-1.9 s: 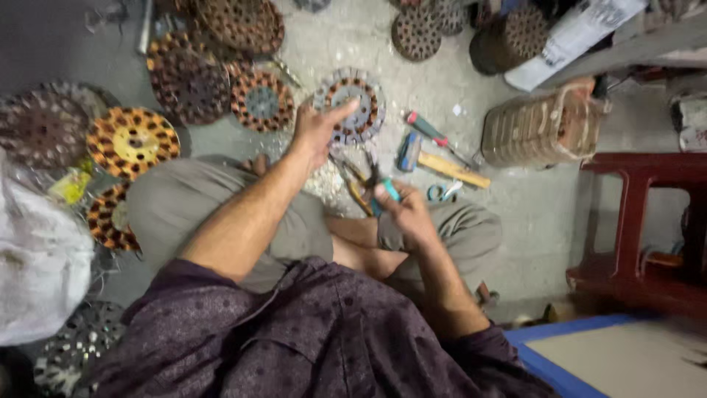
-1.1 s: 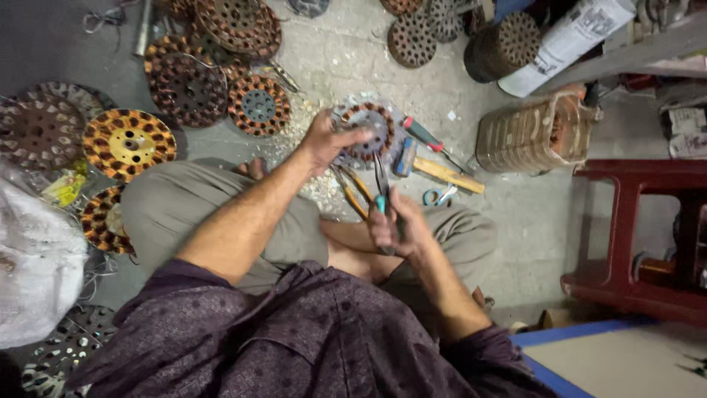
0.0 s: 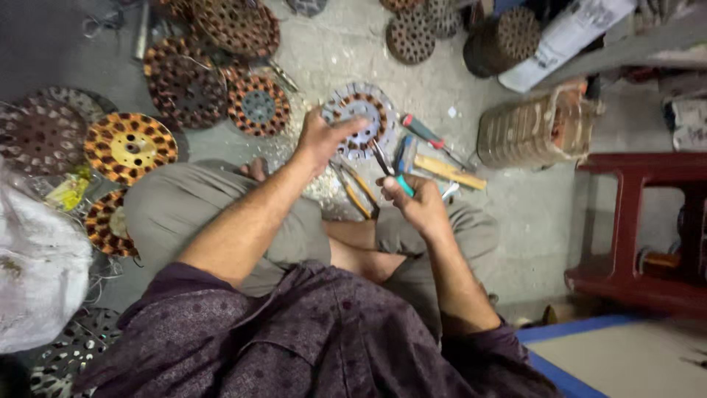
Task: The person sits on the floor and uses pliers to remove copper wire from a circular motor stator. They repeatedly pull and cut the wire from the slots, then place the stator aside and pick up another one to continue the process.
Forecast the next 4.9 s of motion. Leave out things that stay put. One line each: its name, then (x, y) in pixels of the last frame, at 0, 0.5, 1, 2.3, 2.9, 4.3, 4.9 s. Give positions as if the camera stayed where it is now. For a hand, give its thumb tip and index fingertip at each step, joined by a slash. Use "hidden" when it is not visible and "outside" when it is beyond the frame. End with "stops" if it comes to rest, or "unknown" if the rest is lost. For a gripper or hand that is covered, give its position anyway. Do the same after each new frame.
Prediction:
grey motor stator with copper coils: (358, 119) (361, 124) (342, 103) (362, 125) (346, 100) (339, 99) (350, 109)
teal-handled pliers: (391, 172) (373, 185) (387, 173) (374, 190) (373, 177) (372, 181) (390, 173)
left hand: (363, 121)/(362, 104) (355, 115)/(360, 109) (347, 104)/(340, 88) (364, 124)/(367, 105) (350, 97)/(336, 87) (344, 97)/(337, 84) (356, 109)/(346, 92)
right hand: (387, 182)/(383, 185) (391, 182)/(383, 210) (382, 181)/(373, 184) (394, 183)/(382, 216) (376, 183)/(360, 191) (367, 187)/(360, 193) (384, 183)/(379, 183)

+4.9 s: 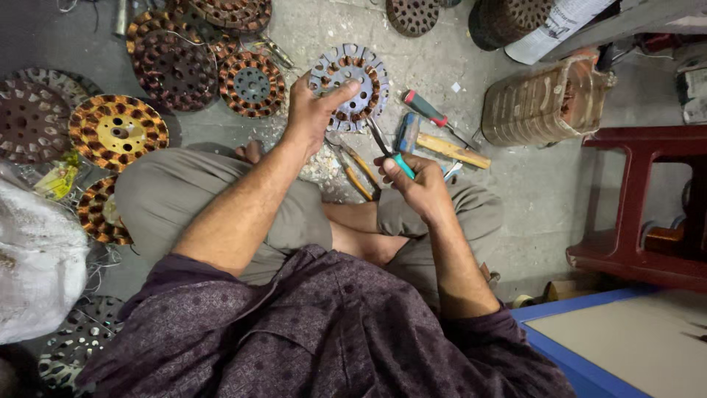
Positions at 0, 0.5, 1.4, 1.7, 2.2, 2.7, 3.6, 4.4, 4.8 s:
teal-handled pliers: (390, 154) (378, 151) (371, 169) (377, 164) (368, 157) (356, 164) (381, 153) (355, 163) (378, 159)
left hand: (354, 87)/(343, 69) (361, 93)/(359, 75) (342, 76)/(335, 63) (346, 82)/(339, 68) (351, 90)/(351, 76) (347, 85)/(347, 77) (357, 95)/(355, 75) (346, 89)/(346, 79) (344, 87)/(334, 70)
right hand: (385, 164)/(379, 164) (372, 159)/(371, 174) (367, 175)/(356, 175) (376, 175)/(365, 172) (375, 160)/(371, 188) (363, 167)/(354, 187) (379, 161)/(374, 162) (363, 166)/(353, 185) (375, 164)/(365, 169)

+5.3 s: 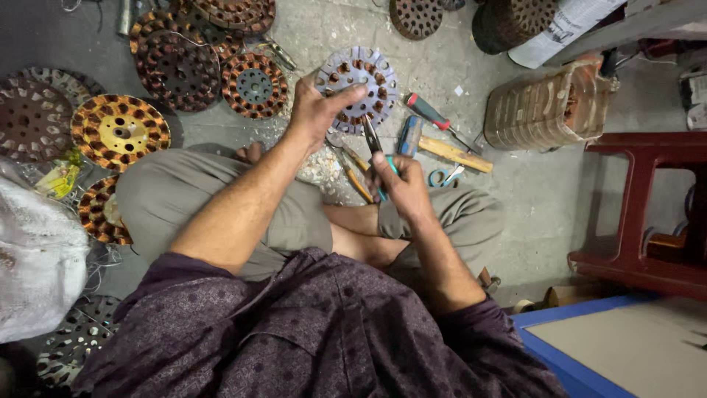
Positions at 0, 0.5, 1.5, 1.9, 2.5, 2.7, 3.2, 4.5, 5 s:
grey motor stator with copper coils: (357, 90) (349, 87) (369, 95) (377, 77) (337, 76) (340, 78) (345, 82) (357, 89) (359, 97)
teal-handled pliers: (377, 154) (363, 173) (387, 158) (404, 141) (396, 151) (388, 148) (391, 146) (397, 148) (391, 155)
left hand: (360, 92)/(356, 74) (349, 78)/(344, 70) (368, 93)/(363, 64) (342, 93)/(366, 68) (343, 76)/(332, 56) (346, 80)/(334, 62) (351, 83)/(344, 60) (365, 91)/(356, 66) (367, 100)/(357, 72)
right hand: (379, 157)/(374, 180) (370, 178)/(356, 193) (384, 165)/(385, 186) (395, 146)/(411, 142) (382, 158)/(381, 153) (382, 158)/(376, 149) (382, 156)/(379, 146) (382, 155)/(405, 151) (382, 162)/(401, 177)

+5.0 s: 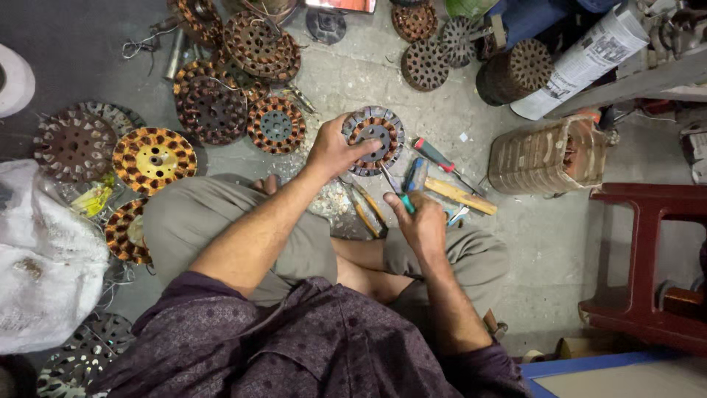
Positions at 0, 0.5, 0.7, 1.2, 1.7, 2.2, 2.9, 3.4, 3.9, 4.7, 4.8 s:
grey motor stator with copper coils: (372, 140) (374, 147) (375, 154) (372, 155) (371, 149) (373, 177) (350, 133) (359, 129) (357, 127) (373, 143) (376, 150)
teal-handled pliers: (399, 193) (388, 198) (387, 210) (386, 205) (384, 202) (378, 234) (609, 186) (474, 193) (388, 182) (381, 201) (383, 211)
left hand: (379, 144)/(371, 119) (379, 151)/(377, 129) (381, 158)/(382, 136) (376, 158)/(364, 132) (380, 152)/(368, 134) (386, 181)/(384, 157) (359, 134)/(342, 104) (365, 129)/(347, 104) (363, 125)/(339, 105) (376, 136)/(366, 115) (380, 143)/(380, 126)
right hand: (390, 200)/(408, 214) (397, 202)/(388, 222) (405, 208)/(388, 233) (381, 207)/(382, 227) (378, 202)/(376, 217) (389, 223)/(388, 257) (590, 186)/(591, 191) (466, 194)/(465, 199) (381, 190)/(391, 198) (399, 200)/(389, 224) (400, 206)/(391, 232)

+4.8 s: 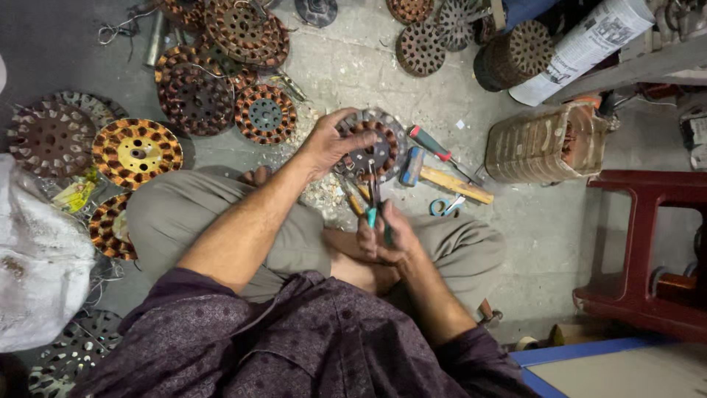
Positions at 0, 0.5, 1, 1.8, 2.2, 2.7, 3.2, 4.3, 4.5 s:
grey motor stator with copper coils: (368, 145) (371, 167) (336, 130) (346, 120) (349, 119) (358, 122) (365, 134) (340, 117) (341, 117)
teal-handled pliers: (376, 206) (368, 228) (383, 224) (524, 180) (387, 184) (375, 189) (371, 190) (592, 180) (576, 184)
left hand: (371, 137)/(371, 120) (372, 157)/(383, 143) (352, 115)/(334, 96) (355, 124)/(325, 95) (355, 116)/(333, 90) (364, 118)/(348, 88) (366, 129)/(351, 101) (350, 123)/(328, 96) (346, 127)/(323, 99)
right hand: (393, 201)/(383, 227) (380, 224)/(377, 256) (380, 235)/(381, 238) (509, 185)/(506, 197) (383, 193)/(381, 202) (386, 187)/(377, 210) (387, 189)/(376, 213) (572, 184)/(578, 182) (568, 193)/(576, 199)

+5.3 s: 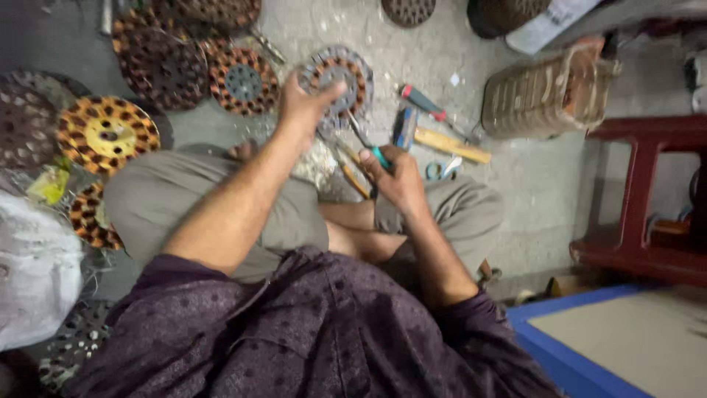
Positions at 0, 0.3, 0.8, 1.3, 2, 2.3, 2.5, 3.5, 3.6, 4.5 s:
grey motor stator with copper coils: (336, 85) (344, 90) (352, 103) (365, 128) (330, 89) (336, 87) (336, 88) (345, 85) (344, 81) (363, 115)
teal-handled pliers: (370, 147) (362, 160) (359, 162) (363, 219) (594, 133) (509, 145) (399, 159) (357, 159) (353, 156) (365, 187)
left hand: (344, 85)/(312, 61) (346, 89)/(335, 68) (357, 98)/(355, 82) (364, 121)/(376, 108) (335, 88)/(319, 67) (348, 91)/(328, 63) (344, 88)/(314, 67) (342, 77)/(334, 57) (338, 73)/(330, 59) (352, 103)/(367, 90)
right hand: (365, 156)/(374, 167) (380, 152)/(370, 178) (373, 157)/(364, 188) (369, 188)/(363, 225) (586, 148)/(598, 146) (496, 151)/(493, 161) (393, 168)/(392, 174) (371, 156)/(362, 182) (367, 156)/(357, 178) (375, 176)/(369, 212)

